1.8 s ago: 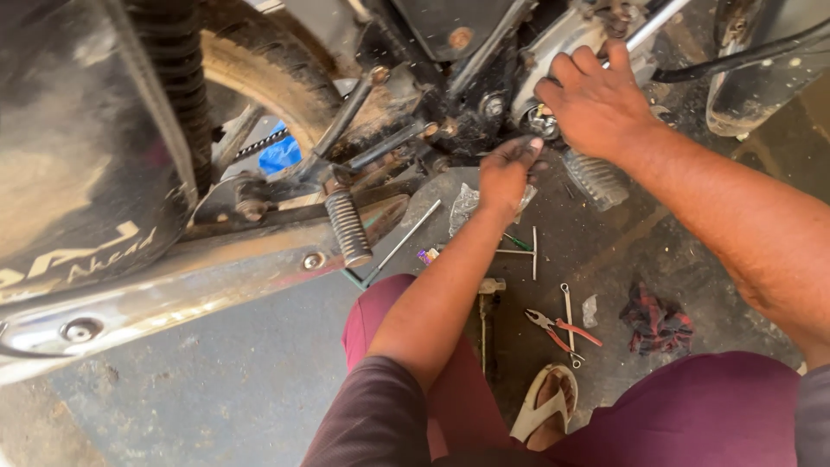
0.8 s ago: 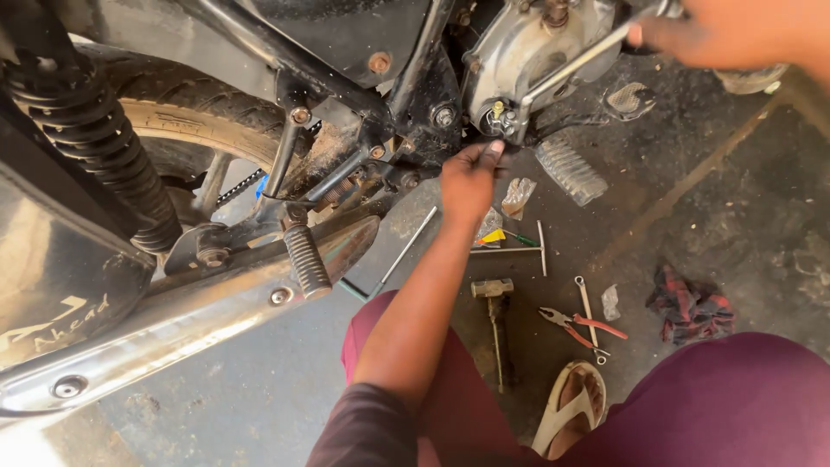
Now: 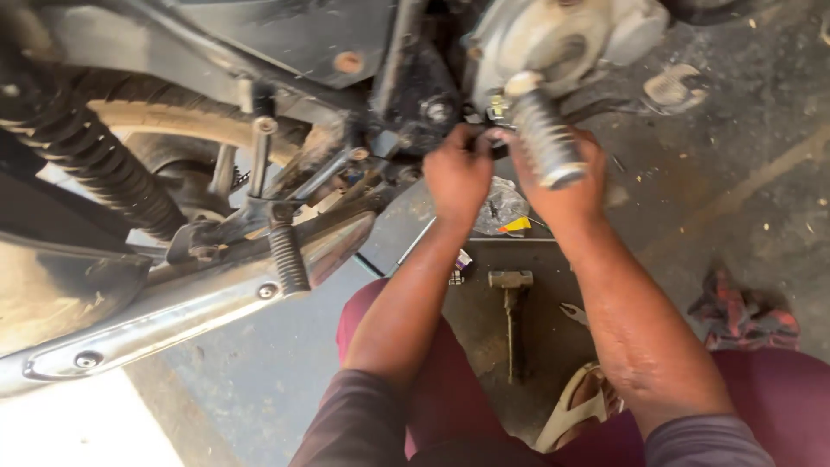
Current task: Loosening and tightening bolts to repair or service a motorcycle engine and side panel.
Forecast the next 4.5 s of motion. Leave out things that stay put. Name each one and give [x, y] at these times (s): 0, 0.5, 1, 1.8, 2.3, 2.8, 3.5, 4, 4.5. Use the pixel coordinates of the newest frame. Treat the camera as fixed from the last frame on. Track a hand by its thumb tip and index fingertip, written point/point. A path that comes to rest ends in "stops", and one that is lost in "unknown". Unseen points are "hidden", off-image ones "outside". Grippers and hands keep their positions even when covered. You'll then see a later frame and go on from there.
silver T-handle socket wrench: [511, 240] [511, 240] [511, 240] [511, 240] [511, 240] [511, 240] [511, 240] [530, 250] [547, 214]
left hand: [486, 133]/[480, 134] [521, 134]/[506, 134] [519, 148]/[514, 93] [514, 155]/[518, 130] [521, 171]/[527, 136] [507, 194]/[510, 150] [480, 183]/[451, 207] [453, 173]/[450, 213] [489, 213]/[466, 214]
right hand: [511, 149]/[523, 133] [533, 141]/[558, 108] [529, 142]/[554, 114] [531, 121]/[531, 100] [528, 135]/[538, 116] unknown

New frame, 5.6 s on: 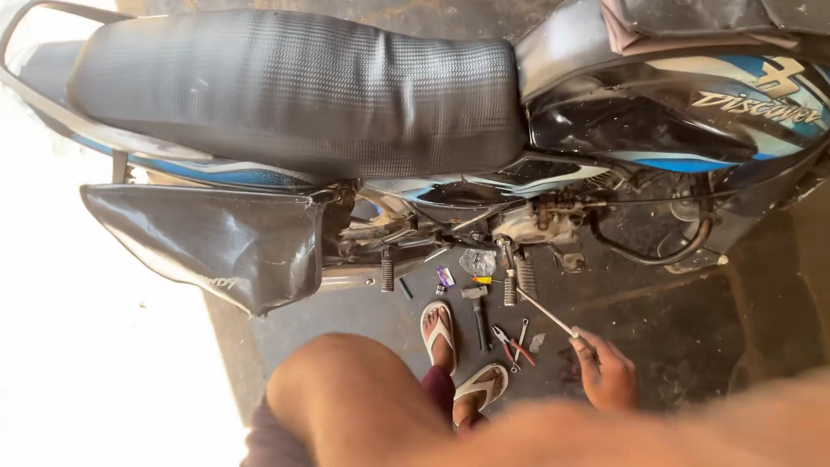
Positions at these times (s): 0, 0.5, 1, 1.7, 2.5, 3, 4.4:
silver T-handle socket wrench: [552, 318] [548, 283] [542, 237] [441, 200] [430, 193] [447, 195] [419, 276]
left hand: [427, 345]/[419, 132] outside outside [397, 236]/[396, 217] [481, 219]/[493, 206] [490, 218]/[500, 208] [484, 251]/[491, 246]

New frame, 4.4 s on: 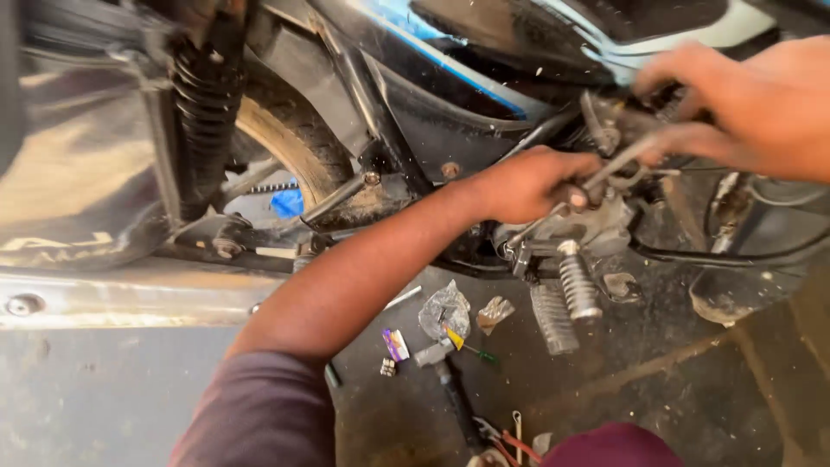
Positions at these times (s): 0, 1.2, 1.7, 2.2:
silver T-handle socket wrench: [607, 170] [561, 189] [541, 194] [564, 202]
left hand: [583, 204]/[599, 191] [540, 232]/[550, 218] [531, 229]/[545, 213] [531, 243]/[541, 227]
right hand: [656, 160]/[631, 95] [611, 157]/[578, 121] [563, 179]/[583, 158] [629, 182]/[580, 146]

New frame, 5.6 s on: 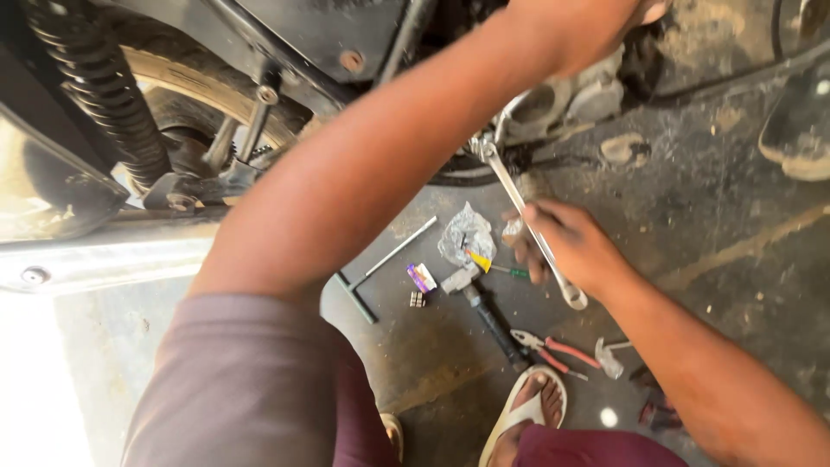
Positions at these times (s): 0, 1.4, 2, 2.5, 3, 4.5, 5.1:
chrome kick-start lever with ribbed rubber grip: [516, 104] [532, 56] [507, 80] [544, 46] [528, 63] [526, 59] [527, 51]
silver double-ended ring spanner: [529, 221] [470, 199] [483, 189] [405, 247] [482, 172] [487, 156] [411, 208]
left hand: [612, 22]/[631, 5] [529, 70]/[584, 18] [519, 80]/[582, 21] [523, 73]/[584, 16] [525, 87]/[577, 20] [524, 76]/[578, 18] [518, 70]/[577, 12]
right hand: [530, 216]/[511, 226] [471, 183]/[455, 202] [475, 171]/[469, 195] [429, 213]/[420, 228] [468, 159]/[463, 182] [464, 149]/[468, 172] [438, 168]/[432, 179]

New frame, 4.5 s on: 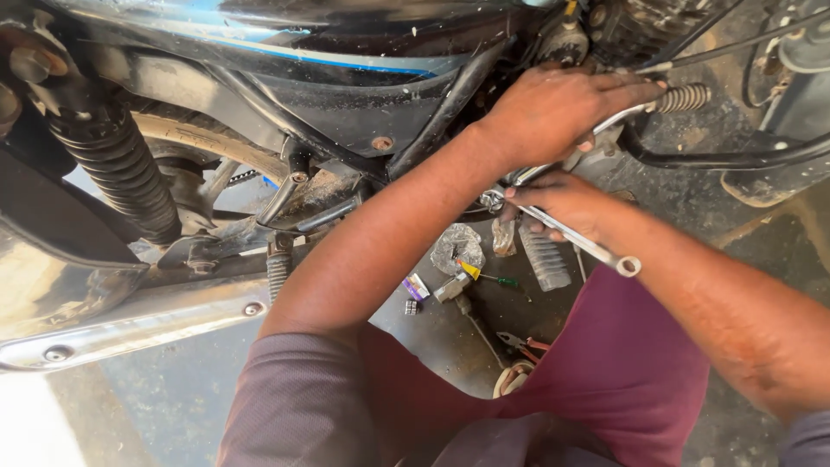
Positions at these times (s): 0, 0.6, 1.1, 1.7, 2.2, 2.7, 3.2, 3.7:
chrome kick-start lever with ribbed rubber grip: [607, 125] [608, 117] [608, 122] [610, 133] [619, 142] [610, 152] [628, 162] [611, 166]
silver double-ended ring spanner: [564, 231] [465, 279] [539, 265] [491, 276] [550, 266] [472, 280] [593, 342] [650, 333]
left hand: [586, 128]/[660, 78] [578, 118]/[658, 71] [588, 132]/[660, 76] [590, 149]/[662, 103] [600, 160]/[671, 117] [584, 171]/[656, 141] [598, 184]/[670, 143] [574, 187]/[605, 149]
right hand: [508, 193]/[510, 215] [474, 208]/[465, 216] [514, 195]/[503, 224] [478, 207]/[473, 233] [510, 194]/[501, 227] [475, 204]/[463, 221] [615, 317]/[590, 320] [670, 341]/[677, 332]

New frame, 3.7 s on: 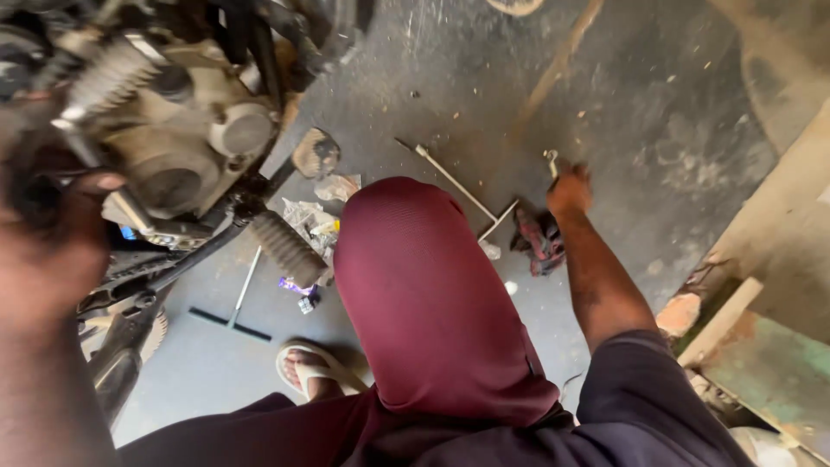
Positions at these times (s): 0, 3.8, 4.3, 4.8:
chrome kick-start lever with ribbed rubber grip: [86, 145] outside stops
silver T-handle socket wrench: [458, 185] [93, 83] [135, 134] [167, 119]
silver double-ended ring spanner: [555, 174] [500, 286] stops
left hand: [113, 178]/[70, 128] outside unknown

